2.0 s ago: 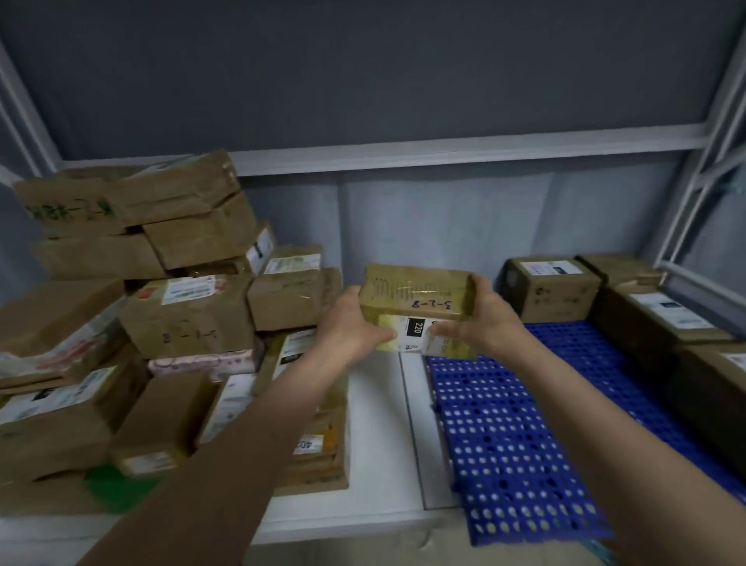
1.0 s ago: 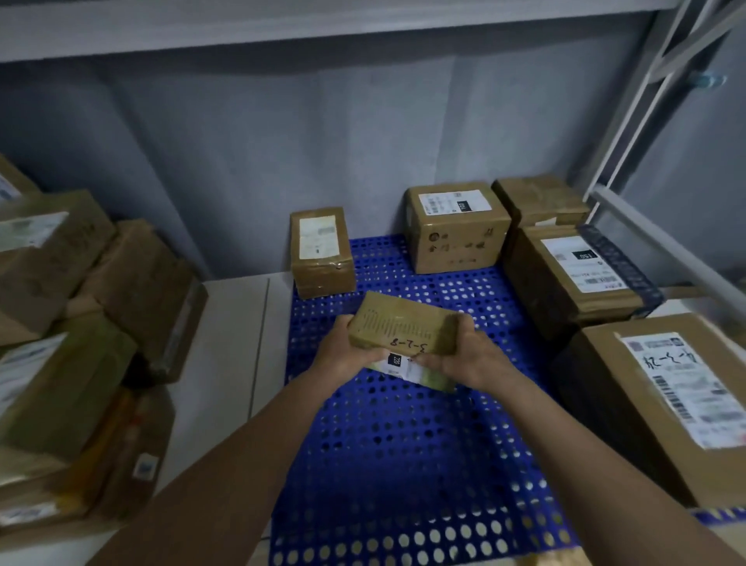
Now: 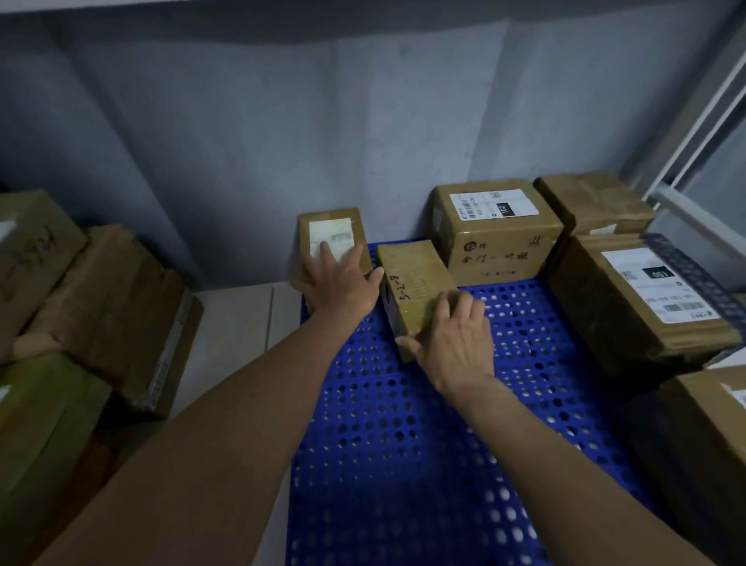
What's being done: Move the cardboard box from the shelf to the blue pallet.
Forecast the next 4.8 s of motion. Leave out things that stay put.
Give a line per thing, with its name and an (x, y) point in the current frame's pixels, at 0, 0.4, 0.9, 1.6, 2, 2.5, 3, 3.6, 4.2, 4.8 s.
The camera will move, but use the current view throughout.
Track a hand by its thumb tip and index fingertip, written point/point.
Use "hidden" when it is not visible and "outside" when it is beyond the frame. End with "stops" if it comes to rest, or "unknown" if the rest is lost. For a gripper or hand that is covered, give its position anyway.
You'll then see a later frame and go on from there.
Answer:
small yellowish box with handwritten numbers: (417, 292) (402, 260) (400, 251) (399, 257) stops
brown taped box with white shipping label: outside outside outside outside outside outside outside outside outside (67, 91)
left hand: (380, 266)/(357, 243) (371, 281)/(352, 247) (374, 279)/(350, 242) (235, 320)/(209, 293) outside outside outside outside outside outside
right hand: (396, 329)/(447, 291) (376, 288)/(414, 254) (377, 286)/(408, 243) (264, 346)/(273, 283) (47, 409)/(52, 297) outside outside outside outside (89, 196)/(134, 87)

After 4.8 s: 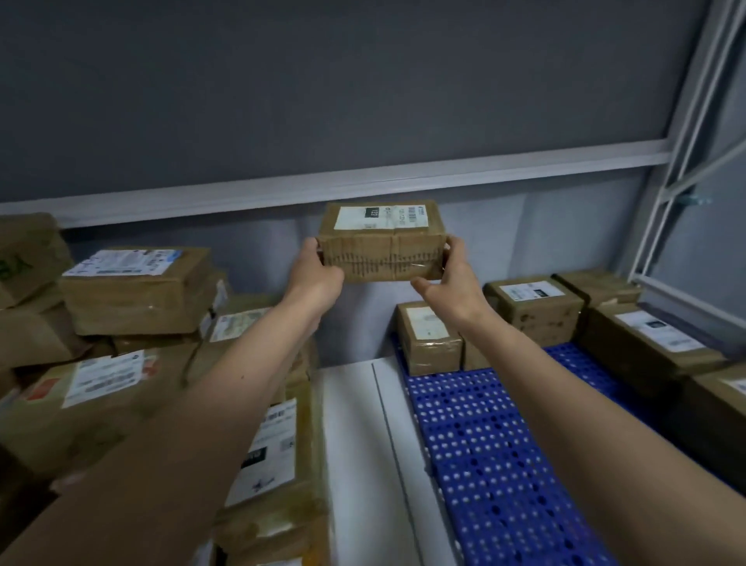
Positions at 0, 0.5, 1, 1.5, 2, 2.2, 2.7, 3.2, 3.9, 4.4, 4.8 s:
brown taped box with white shipping label: (381, 239) (505, 284) (552, 330) (555, 341) (547, 340) stops
left hand: (331, 269)/(335, 250) (494, 288)/(475, 291) (543, 345)/(538, 346) (542, 354)/(541, 354) (533, 347)/(537, 357) (534, 346)/(538, 356) (529, 369)/(516, 359) (459, 355)/(451, 350) (282, 360)/(272, 365) (148, 356)/(146, 343) (199, 351)/(195, 335)
right hand: (414, 277)/(433, 237) (550, 304)/(564, 279) (608, 333)/(615, 325) (597, 348)/(605, 333) (575, 347)/(596, 336) (572, 349)/(596, 335) (567, 372)/(571, 361) (488, 354)/(488, 326) (327, 341)/(330, 292) (234, 343)/(246, 296) (253, 340)/(276, 321)

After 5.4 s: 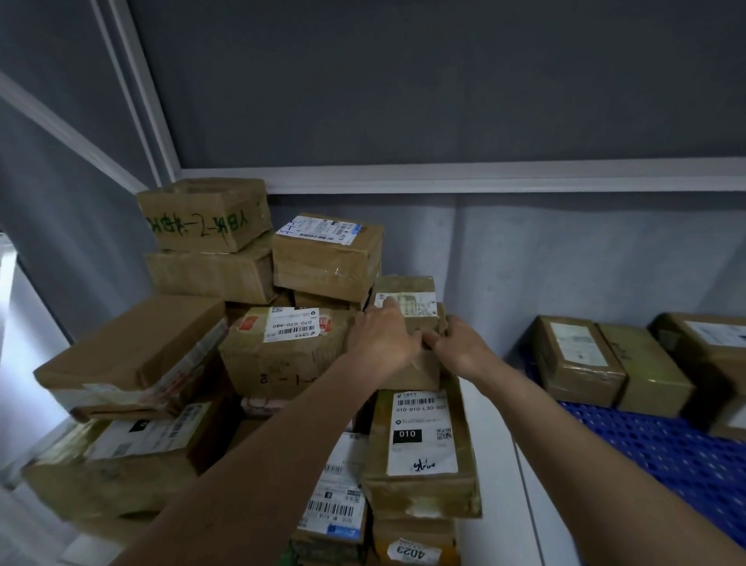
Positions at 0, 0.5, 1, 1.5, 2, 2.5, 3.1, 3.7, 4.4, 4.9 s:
oblong brown box with pale green label: (408, 327) (411, 329) (488, 302) (601, 375) (630, 444) (618, 443) (613, 444) stops
yellow-taped box with 010 label: (422, 449) (422, 449) (422, 449) (422, 449) (422, 449) (422, 449) (422, 449) (422, 449) (428, 445) (533, 423)
left hand: (420, 330)/(395, 308) (418, 315)/(401, 304) (476, 310)/(459, 278) (608, 382)/(593, 363) (647, 469)/(597, 421) (633, 473)/(585, 425) (628, 479)/(583, 430) (557, 405)/(546, 382) (411, 421)/(373, 423) (506, 403)/(482, 413)
right hand: (418, 328)/(423, 320) (426, 330)/(426, 312) (515, 319)/(521, 286) (637, 399)/(641, 363) (665, 476)/(665, 436) (657, 478)/(656, 438) (648, 480)/(649, 442) (557, 415)/(556, 377) (451, 415)/(454, 401) (534, 403)/(540, 388)

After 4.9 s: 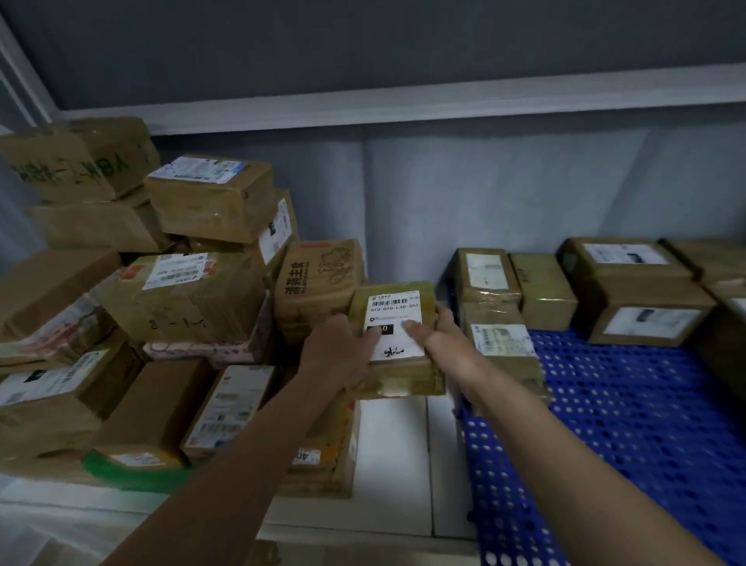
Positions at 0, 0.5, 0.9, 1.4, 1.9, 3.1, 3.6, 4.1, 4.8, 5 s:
yellow-taped box with 010 label: (396, 338) (476, 335) (570, 359) (639, 368) (643, 343) (675, 338) (641, 336) stops
left hand: (376, 324)/(362, 335) (471, 346)/(428, 303) (571, 369)/(523, 317) (655, 378)/(621, 319) (657, 347)/(613, 301) (611, 323)/(583, 294) (504, 311)/(484, 289) (352, 318)/(337, 307) (316, 295)/(292, 288) (309, 288)/(297, 290)
right hand: (400, 322)/(416, 309) (495, 341)/(515, 290) (600, 367)/(602, 290) (683, 376)/(661, 310) (685, 352)/outside (637, 340)/(652, 288) (528, 328)/(531, 277) (377, 326)/(381, 276) (334, 274)/(354, 278) (344, 271)/(346, 286)

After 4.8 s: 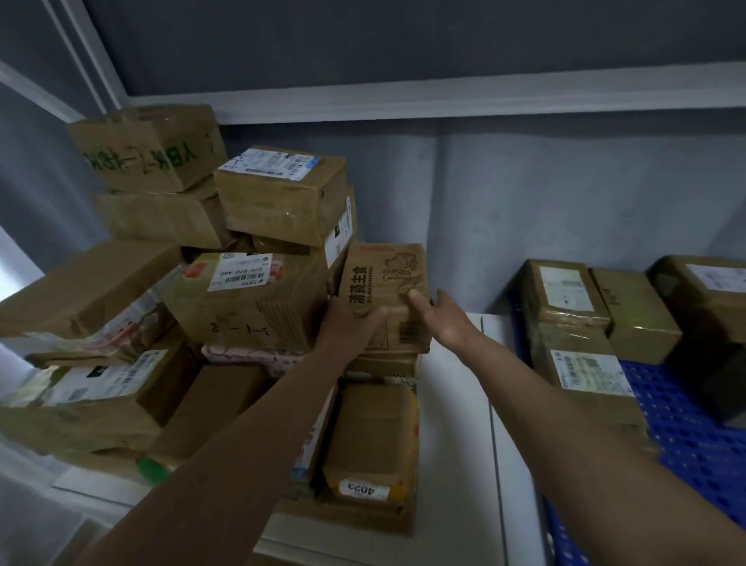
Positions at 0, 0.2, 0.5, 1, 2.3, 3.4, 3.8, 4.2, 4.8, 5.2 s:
brown box with printed cartoon and Chinese characters: (386, 294) (390, 295) (412, 279) (557, 282) outside outside outside outside outside outside
left hand: (387, 308)/(357, 297) (378, 299)/(362, 299) (400, 291)/(381, 287) (541, 294)/(510, 303) outside outside outside outside/(738, 445) outside outside
right hand: (409, 287)/(425, 290) (418, 283)/(415, 298) (449, 281)/(448, 282) (614, 309)/(622, 292) outside outside outside outside outside outside

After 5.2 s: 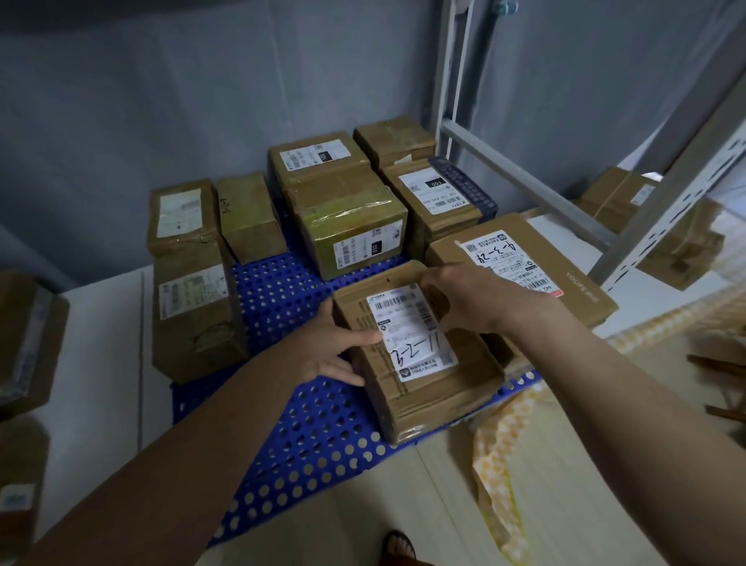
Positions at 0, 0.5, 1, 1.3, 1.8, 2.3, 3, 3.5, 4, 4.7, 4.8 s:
brown box with printed cartoon and Chinese characters: (415, 348) (430, 348) (449, 356) stops
brown box with blue-and-white label: hidden hidden outside outside outside outside outside outside (187, 165) (361, 239) (364, 243)
left hand: (383, 343)/(350, 304) (383, 328)/(346, 306) (193, 338)/(178, 328) (21, 425)/outside outside outside outside outside (107, 211)/(92, 151) (321, 246)/(304, 224) (325, 245)/(307, 229)
right hand: (437, 321)/(420, 284) (433, 313)/(407, 285) (271, 341)/(232, 281) (123, 396)/(55, 339) outside outside outside outside (162, 122)/(205, 132) (382, 196)/(397, 208) (384, 201)/(399, 212)

